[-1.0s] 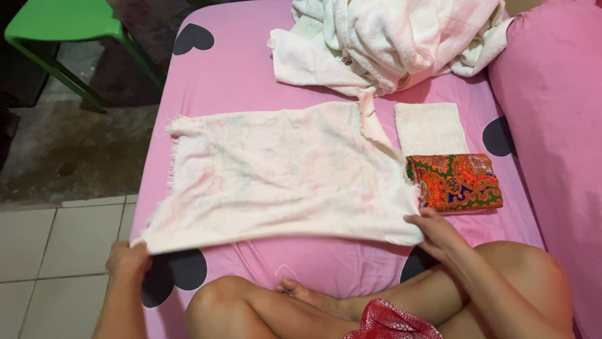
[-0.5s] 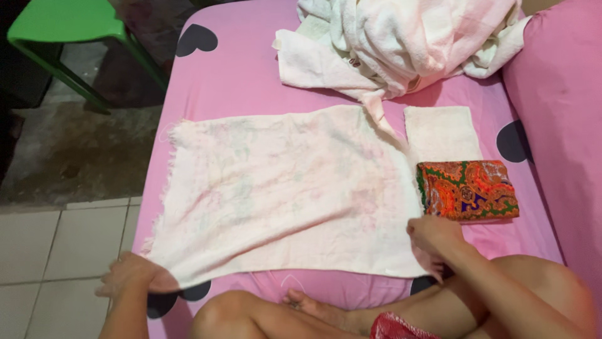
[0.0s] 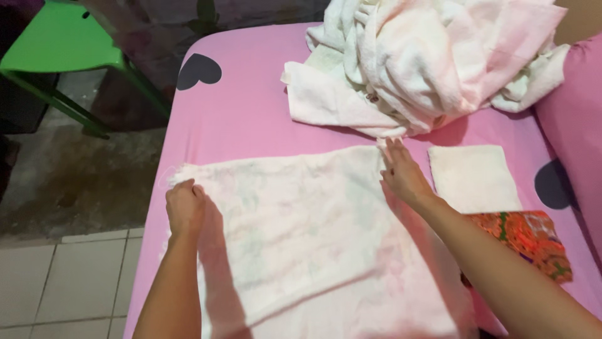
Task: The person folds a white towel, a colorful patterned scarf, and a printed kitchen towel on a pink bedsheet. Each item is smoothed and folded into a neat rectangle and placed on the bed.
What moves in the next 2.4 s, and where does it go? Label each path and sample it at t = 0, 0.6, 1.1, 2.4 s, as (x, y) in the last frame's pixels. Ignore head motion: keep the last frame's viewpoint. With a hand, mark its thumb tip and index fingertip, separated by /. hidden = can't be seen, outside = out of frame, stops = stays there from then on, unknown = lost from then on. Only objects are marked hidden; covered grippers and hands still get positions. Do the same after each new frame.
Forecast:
white fringed towel with faded print: (306, 256) (313, 238) (307, 226) (313, 244)
left hand: (193, 187)/(192, 182) (182, 162)/(179, 161) (207, 200)/(187, 181) (206, 268)/(199, 260)
right hand: (384, 169)/(386, 137) (441, 144)/(441, 143) (386, 178)/(400, 143) outside/(383, 327)

